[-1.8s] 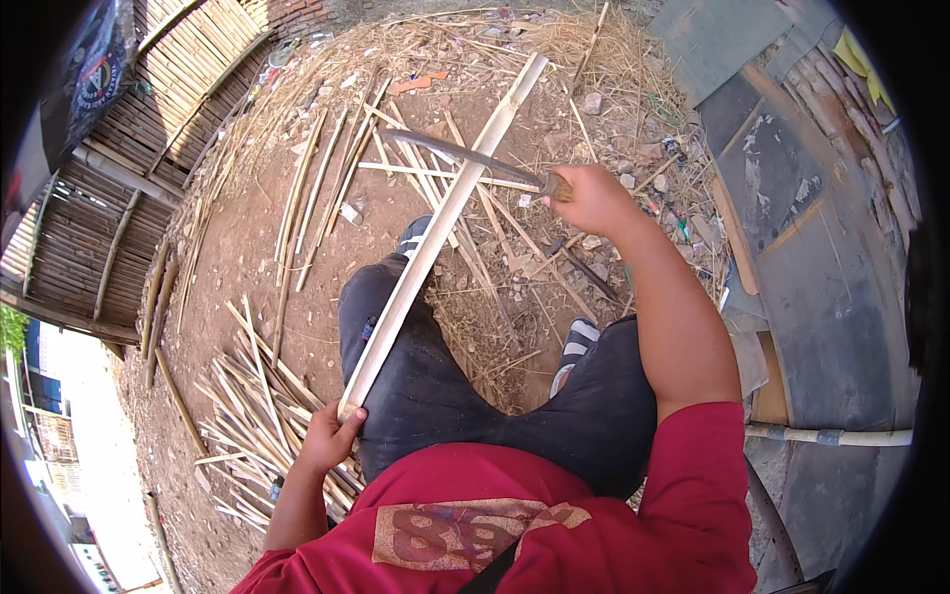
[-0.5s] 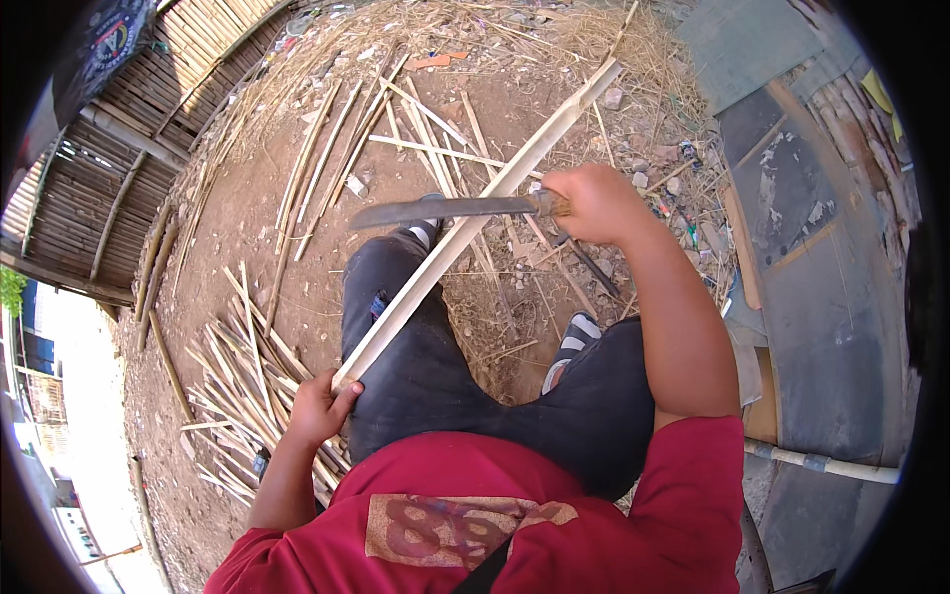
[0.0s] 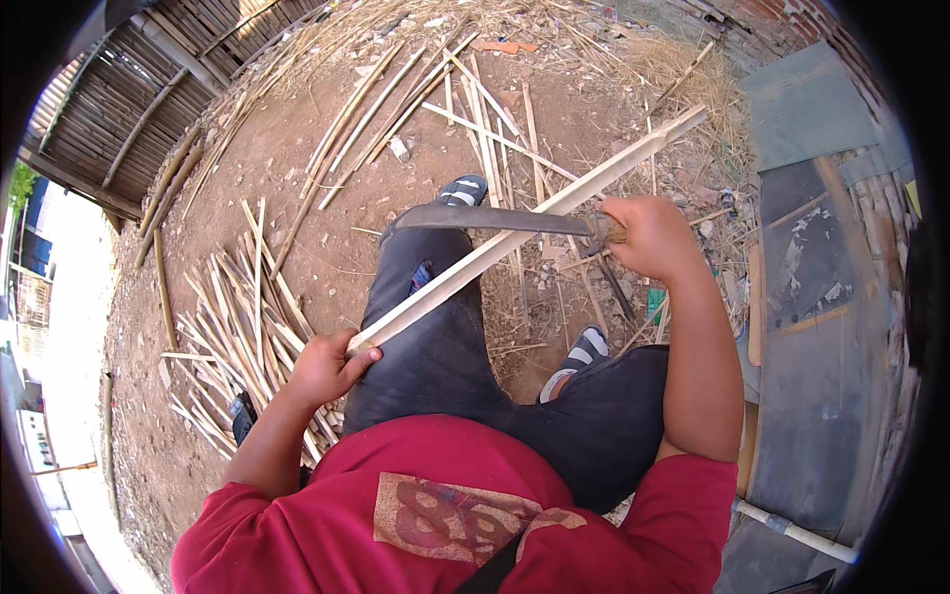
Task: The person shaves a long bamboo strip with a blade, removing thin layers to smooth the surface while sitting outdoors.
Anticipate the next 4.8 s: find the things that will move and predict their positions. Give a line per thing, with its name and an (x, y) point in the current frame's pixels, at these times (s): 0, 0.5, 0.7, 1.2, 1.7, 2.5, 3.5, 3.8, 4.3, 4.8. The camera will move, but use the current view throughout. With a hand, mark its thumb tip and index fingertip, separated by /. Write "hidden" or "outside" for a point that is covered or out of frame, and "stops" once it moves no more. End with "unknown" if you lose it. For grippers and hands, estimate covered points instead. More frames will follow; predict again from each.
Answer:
machete with wooden handle: (508, 220) (513, 218) (657, 122) (677, 119) (642, 113) (559, 168) (669, 128) (524, 207) (528, 199) (570, 146)
wide split bamboo strip: (522, 232) (526, 225) (527, 214) (522, 213) (526, 208) (525, 210) (524, 213) (527, 211) (524, 213) (521, 200)
right hand: (615, 232)/(619, 214) (613, 230)/(624, 211) (660, 197)/(675, 190) (671, 198)/(684, 189) (656, 204)/(666, 194) (630, 227)/(642, 212) (675, 210)/(687, 199) (614, 242)/(621, 222) (614, 235)/(621, 215) (630, 221)/(638, 206)

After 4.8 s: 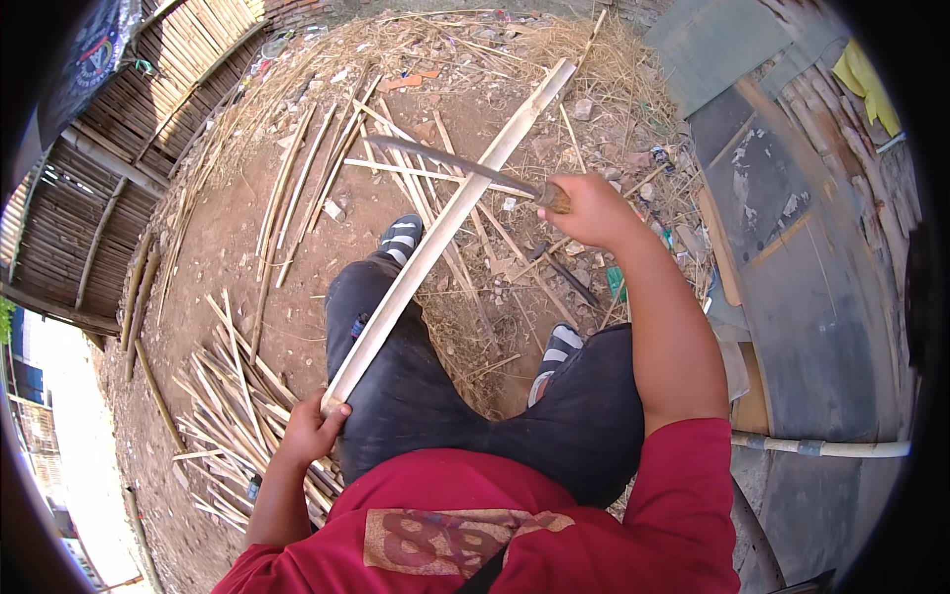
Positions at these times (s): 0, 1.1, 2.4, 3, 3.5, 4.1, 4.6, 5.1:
machete with wooden handle: (468, 166) (450, 203) (548, 120) (502, 154) (467, 203) (441, 234) (445, 189) (477, 169)
wide split bamboo strip: (442, 230) (450, 246) (439, 237) (444, 233) (447, 240) (429, 242) (418, 230) (414, 233)
right hand: (545, 216)/(550, 199) (536, 237)/(540, 211) (599, 187)/(600, 169) (596, 188)/(594, 166) (566, 218)/(561, 202) (526, 252)/(527, 243) (534, 225)/(525, 210) (559, 197)/(558, 179)

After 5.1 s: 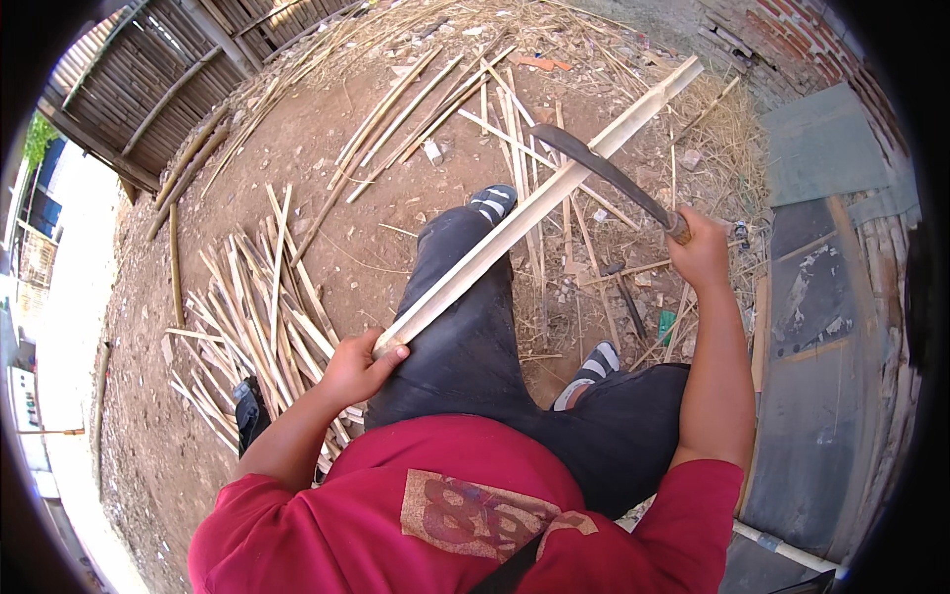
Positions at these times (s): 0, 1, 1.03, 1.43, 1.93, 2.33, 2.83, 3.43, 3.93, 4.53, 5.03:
machete with wooden handle: (613, 175) (681, 160) (677, 157) (657, 172) (683, 223) (682, 227) (691, 244) (697, 271) (704, 273) (657, 188) (569, 120)
wide split bamboo strip: (536, 206) (264, 313) (263, 312) (264, 312) (262, 306) hidden hidden hidden hidden hidden hidden
narrow bamboo strip: (517, 148) (517, 148) (517, 148) (517, 148) (517, 148) (517, 148) (517, 148) (517, 148) (515, 164) (424, 101) (526, 108)
left hand: (403, 349)/(389, 344) (304, 399)/(284, 403) (305, 400)/(284, 403) (300, 394)/(285, 401) (317, 384)/(305, 384) (331, 347)/(324, 354) (460, 237)/(450, 239) (527, 228)/(503, 218) (518, 231)/(513, 232) (391, 239)/(398, 230) (409, 338)/(424, 325)
right hand: (673, 233)/(678, 217) (699, 226)/(708, 226) (698, 225)/(707, 225) (689, 234)/(697, 229) (696, 285)/(703, 283) (687, 281)/(697, 274) (696, 304)/(702, 298) (703, 326)/(709, 327) (707, 331)/(713, 332) (673, 261)/(681, 256) (588, 248)/(599, 213)

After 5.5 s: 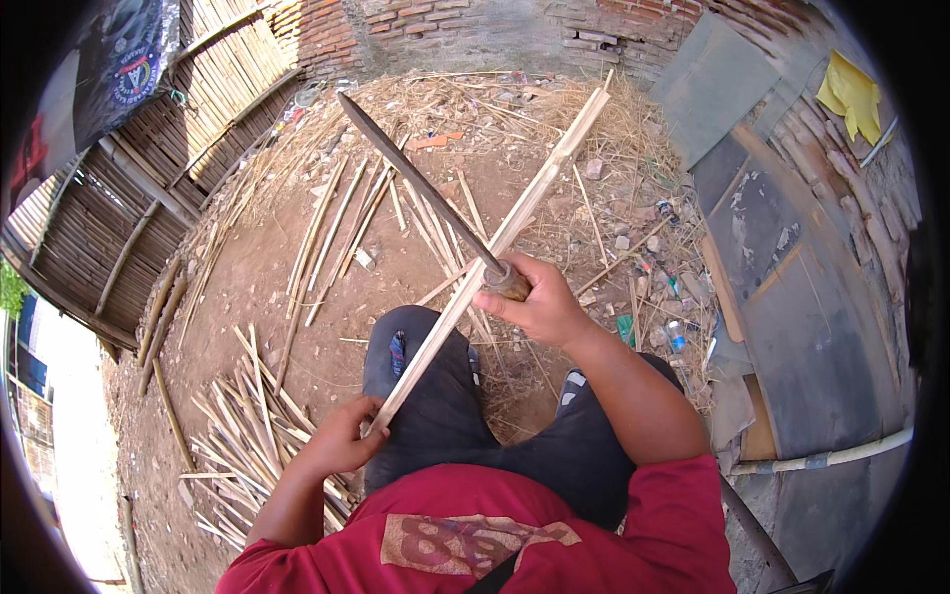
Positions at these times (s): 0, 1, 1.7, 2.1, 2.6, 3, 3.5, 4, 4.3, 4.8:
machete with wooden handle: (433, 198) (479, 251) (534, 211) (491, 248) (491, 243) (463, 288) (567, 202) (576, 211) (592, 201) (628, 202)
narrow bamboo strip: (488, 255) (468, 283) (472, 286) (467, 286) (474, 288) (473, 294) (467, 294) (263, 392) hidden hidden
left hand: (387, 434)/(386, 411) (391, 393)/(375, 406) (385, 388)/(373, 402) (384, 390)/(373, 406) (387, 389)/(376, 402) (379, 391)/(370, 405) (375, 390)/(364, 405) (291, 468)/(306, 478) (331, 485)/(300, 482) (428, 330)/(415, 322)
right hand: (477, 301)/(477, 277) (545, 295)/(546, 275) (567, 275)/(569, 264) (551, 303)/(551, 285) (559, 298)/(563, 281) (539, 328)/(537, 313) (583, 282)/(588, 274) (603, 281)/(617, 262) (607, 274)/(625, 259) (631, 281)/(643, 282)

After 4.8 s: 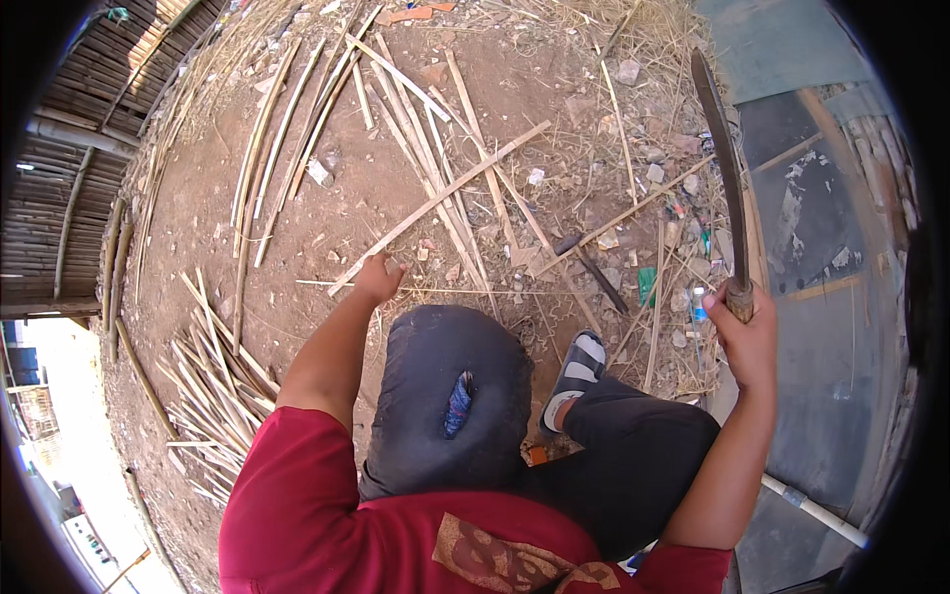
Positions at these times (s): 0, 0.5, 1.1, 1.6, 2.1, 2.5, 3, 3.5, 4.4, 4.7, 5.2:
machete with wooden handle: (730, 181) (717, 181) (490, 213) (438, 361) (485, 280) (476, 301) (460, 322) (499, 314) (514, 289) (498, 285) (551, 246)
narrow bamboo strip: (438, 199) (436, 180) (452, 72) outside (574, 491) (515, 500) (529, 537) (555, 562) (561, 546) (570, 546) (570, 536)
left hand: (403, 268)/(387, 253) (394, 241)/(386, 238) (343, 267)/(352, 282) (349, 458)/(339, 462) (347, 448)/(337, 451) (353, 446)/(327, 440) (358, 446)/(332, 441) (360, 454)/(330, 452) (373, 446)/(349, 445) (370, 453)/(347, 453) (365, 448)/(342, 449)
right hand: (706, 301)/(720, 305) (693, 298)/(711, 300) (584, 299)/(597, 268) (568, 370)/(561, 345) (587, 327)/(594, 309) (591, 342)/(594, 320) (588, 349)/(583, 330) (603, 351)/(616, 332) (606, 341)/(610, 321) (609, 334)/(610, 319) (631, 321)/(633, 302)

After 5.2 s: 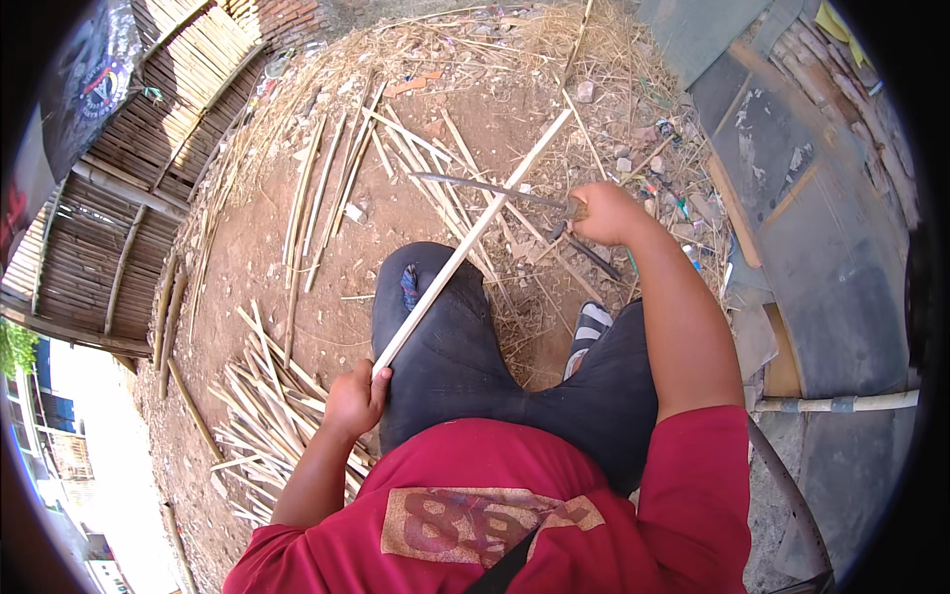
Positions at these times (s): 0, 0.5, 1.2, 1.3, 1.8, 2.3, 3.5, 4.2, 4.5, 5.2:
machete with wooden handle: (499, 189) (520, 166) (477, 181) (465, 254) (460, 258) (478, 193) (476, 199) (486, 169) (552, 114) (483, 193)
narrow bamboo strip: (471, 239) (470, 241) (464, 235) (468, 239) (466, 237) (465, 232) (454, 233) (450, 238) (455, 251) (457, 248)
left hand: (385, 372)/(368, 383) (380, 371)/(365, 383) (376, 377)/(362, 387) (378, 378)/(364, 387) (376, 381)/(362, 391) (378, 377)/(366, 387) (372, 386)/(366, 399) (361, 383)/(357, 401) (364, 380)/(355, 393) (361, 383)/(347, 394)
right hand: (575, 229)/(575, 219) (596, 212)/(595, 201) (563, 225)/(562, 213) (557, 233)/(556, 225) (561, 248)/(546, 229) (561, 230)/(565, 205) (564, 227)/(562, 208) (561, 216)/(561, 194) (594, 192)/(594, 178) (568, 225)/(568, 212)

